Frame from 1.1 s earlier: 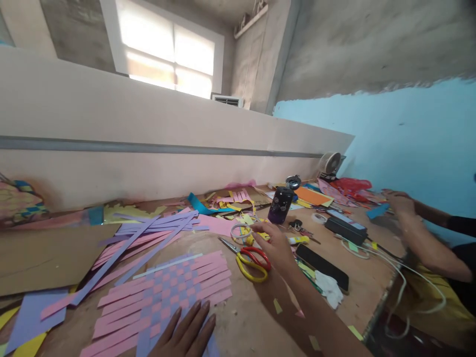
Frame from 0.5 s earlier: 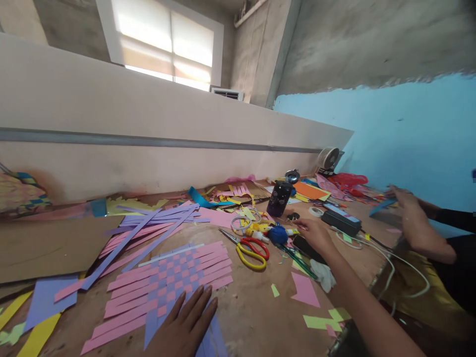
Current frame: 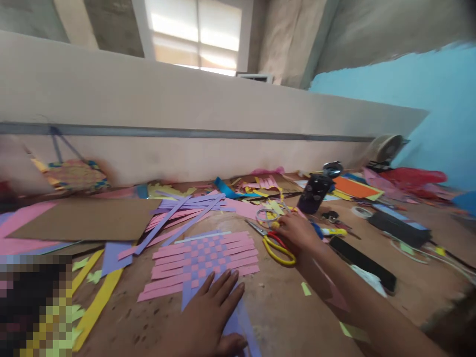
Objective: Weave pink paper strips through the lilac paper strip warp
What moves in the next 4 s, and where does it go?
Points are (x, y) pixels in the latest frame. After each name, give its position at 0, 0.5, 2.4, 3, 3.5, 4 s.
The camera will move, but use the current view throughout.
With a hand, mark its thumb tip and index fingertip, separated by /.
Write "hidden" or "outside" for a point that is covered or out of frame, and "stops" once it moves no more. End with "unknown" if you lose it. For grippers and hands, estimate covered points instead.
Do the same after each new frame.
red and yellow handled scissors: (274, 244) (274, 244) (341, 280) outside outside outside
small white glue bottle: (304, 227) (304, 227) outside outside hidden hidden
left hand: (249, 346)/(246, 288) (248, 341)/(246, 286) (267, 336)/(260, 318) outside outside outside
right hand: (273, 227)/(277, 225) (308, 227)/(300, 226) (339, 296)/(312, 253) unknown

